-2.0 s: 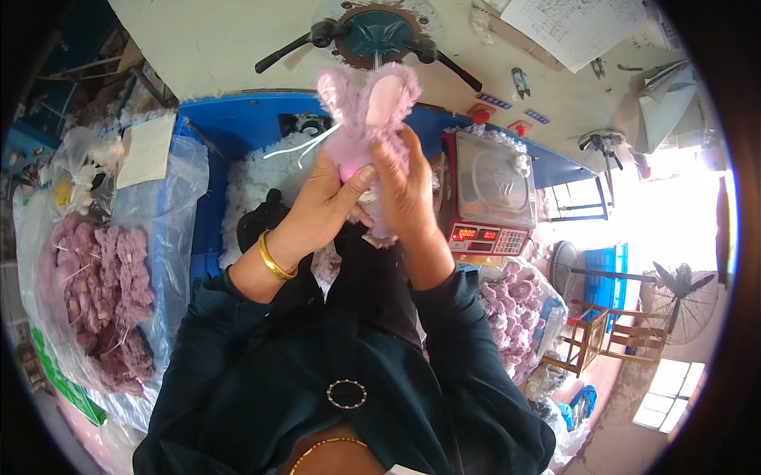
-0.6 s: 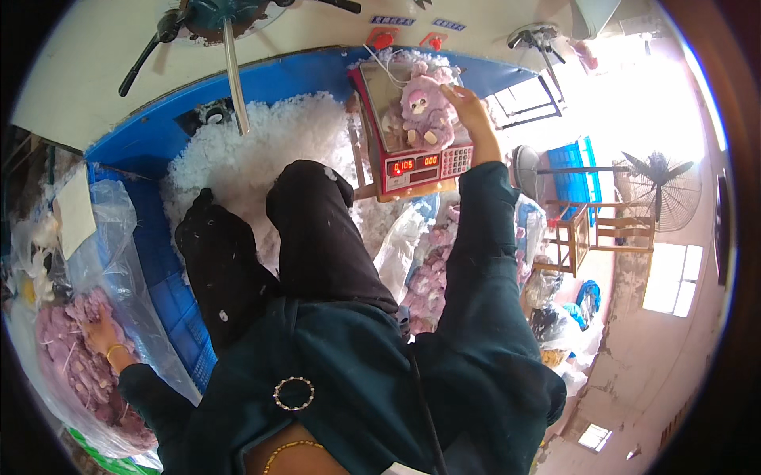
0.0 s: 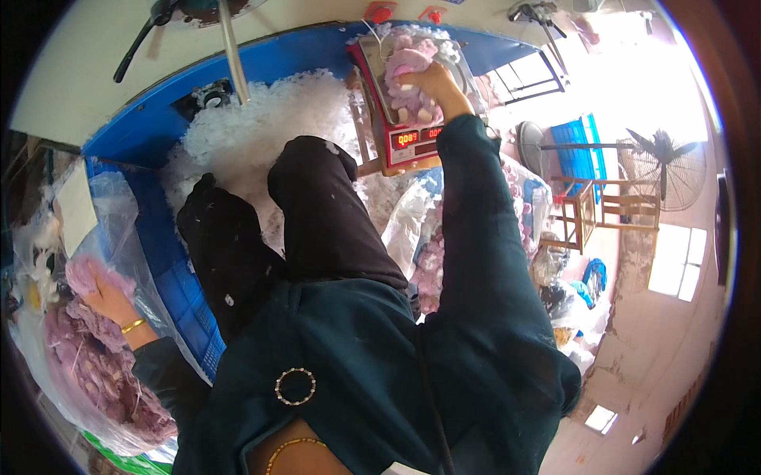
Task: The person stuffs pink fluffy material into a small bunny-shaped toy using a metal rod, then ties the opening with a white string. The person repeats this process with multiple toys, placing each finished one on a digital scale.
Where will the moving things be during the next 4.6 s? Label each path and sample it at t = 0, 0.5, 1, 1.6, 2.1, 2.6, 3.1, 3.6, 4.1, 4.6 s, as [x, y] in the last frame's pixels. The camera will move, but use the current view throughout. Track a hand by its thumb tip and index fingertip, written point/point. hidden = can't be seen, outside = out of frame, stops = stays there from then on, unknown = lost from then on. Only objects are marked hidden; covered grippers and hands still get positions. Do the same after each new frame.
pink plush bunny with white ribbon: [411, 81] [230, 75] [263, 118] hidden hidden hidden hidden hidden hidden hidden
pink plush bunny with white ribbon: [97, 280] [131, 217] [174, 212] [243, 221] [256, 163] [265, 138] [237, 93] [256, 107] [252, 73] [246, 100]
left hand: [94, 264]/[84, 261] [118, 215]/[113, 198] [142, 206]/[167, 173] [241, 197]/[254, 155] [238, 188]/[245, 165] [233, 150]/[222, 124] [222, 73]/[230, 64] [225, 109]/[234, 94] [258, 107]/[236, 91] [256, 129]/[228, 111]
right hand: [396, 80]/[410, 71] [218, 117]/[242, 49] [274, 160]/[289, 92] [257, 238]/[233, 217] [261, 203]/[242, 168] [287, 146]/[270, 122] [239, 48]/[251, 33] [251, 55]/[256, 42] [254, 7]/[260, 1] [236, 49]/[239, 49]

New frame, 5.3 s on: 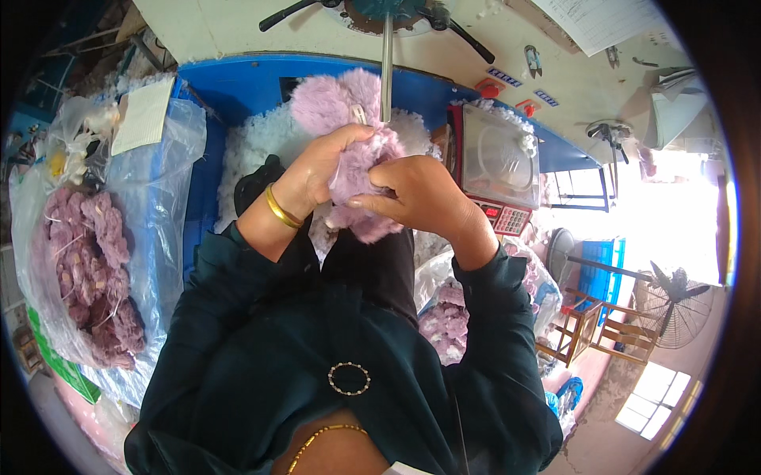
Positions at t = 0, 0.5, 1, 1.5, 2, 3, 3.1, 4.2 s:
pink plush bunny with white ribbon: [357, 154] [356, 99] [362, 87] [365, 78] [368, 71] [368, 82] [366, 74] [377, 93]
left hand: [352, 144]/[380, 122] [384, 144]/[377, 136] [381, 154]/[363, 136] [377, 90]/[382, 102] [378, 96]/[366, 95] [391, 132]/[386, 101] [387, 122]/[383, 96] [383, 113]/[379, 93]
right hand: [364, 191]/[388, 185] [366, 86]/[376, 90] [378, 73]/[392, 82] [377, 41]/[388, 51] [371, 34]/[387, 49] [387, 82]/[401, 97] [384, 73]/[398, 89] [364, 109]/[388, 87]

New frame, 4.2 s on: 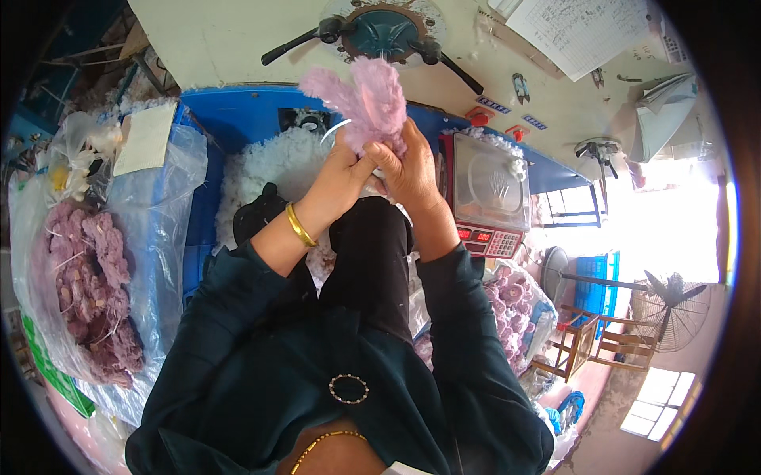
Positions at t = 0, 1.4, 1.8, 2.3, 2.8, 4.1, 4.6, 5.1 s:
pink plush bunny with white ribbon: [371, 128] [380, 124] [377, 137] [502, 234] [496, 188] [387, 113] [378, 136] hidden
pink plush bunny with white ribbon: hidden hidden hidden hidden [125, 234] [347, 210] [350, 234] [357, 245]
left hand: [377, 147]/[373, 127] [387, 123]/[371, 112] [383, 166]/[369, 140] [171, 202]/[150, 195] [124, 241]/[119, 236] [372, 181]/[365, 149] [373, 204]/[369, 179] [357, 232]/[368, 211]
right hand: [359, 146]/[381, 121] [402, 68]/[390, 83] [391, 124]/[387, 116] [466, 228]/[487, 204] [510, 178]/[516, 186] [385, 99]/[394, 81] [370, 136]/[388, 105] [462, 292]/[465, 281]

